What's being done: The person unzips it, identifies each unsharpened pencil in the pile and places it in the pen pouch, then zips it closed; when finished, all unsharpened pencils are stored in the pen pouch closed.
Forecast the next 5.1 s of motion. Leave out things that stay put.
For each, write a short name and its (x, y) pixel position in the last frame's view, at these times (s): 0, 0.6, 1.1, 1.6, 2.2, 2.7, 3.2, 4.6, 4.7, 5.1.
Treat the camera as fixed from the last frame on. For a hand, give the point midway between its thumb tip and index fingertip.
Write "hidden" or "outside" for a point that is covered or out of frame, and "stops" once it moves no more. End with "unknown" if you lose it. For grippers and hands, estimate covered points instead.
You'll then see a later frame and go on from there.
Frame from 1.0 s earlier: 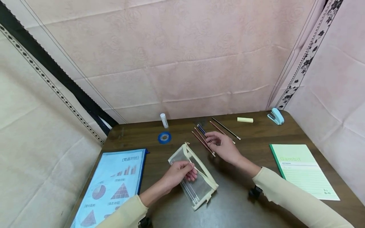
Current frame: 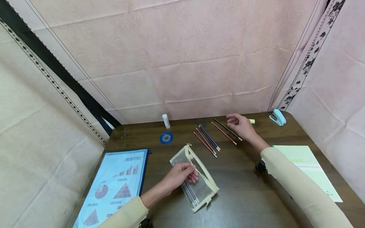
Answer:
black unsharpened pencil: (228, 129) (228, 129) (228, 129) (228, 129) (229, 129) (229, 124) (224, 127) (200, 164) (200, 165) (201, 167)
right hand: (226, 121) (227, 127) (227, 128) (227, 129) (228, 128) (228, 124) (223, 127) (202, 168) stops

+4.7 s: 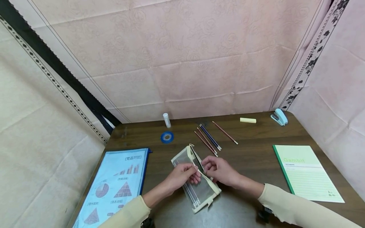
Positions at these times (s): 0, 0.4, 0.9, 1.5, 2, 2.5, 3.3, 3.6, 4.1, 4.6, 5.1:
cream mesh pen pouch: (196, 180) (197, 179) (197, 179) (197, 180) (197, 180) (197, 179) (197, 180) (197, 180) (197, 180) (194, 173) (191, 172)
black unsharpened pencil: (201, 165) (202, 167) (197, 174) hidden hidden hidden hidden hidden hidden hidden hidden
left hand: (198, 172) (199, 171) (199, 171) (199, 172) (199, 172) (199, 172) (189, 150) (187, 144) (188, 146) (183, 140) (174, 142)
right hand: (203, 169) (202, 171) (203, 169) (196, 152) (191, 144) (191, 144) (191, 143) (191, 143) (191, 144) (193, 151) (201, 161)

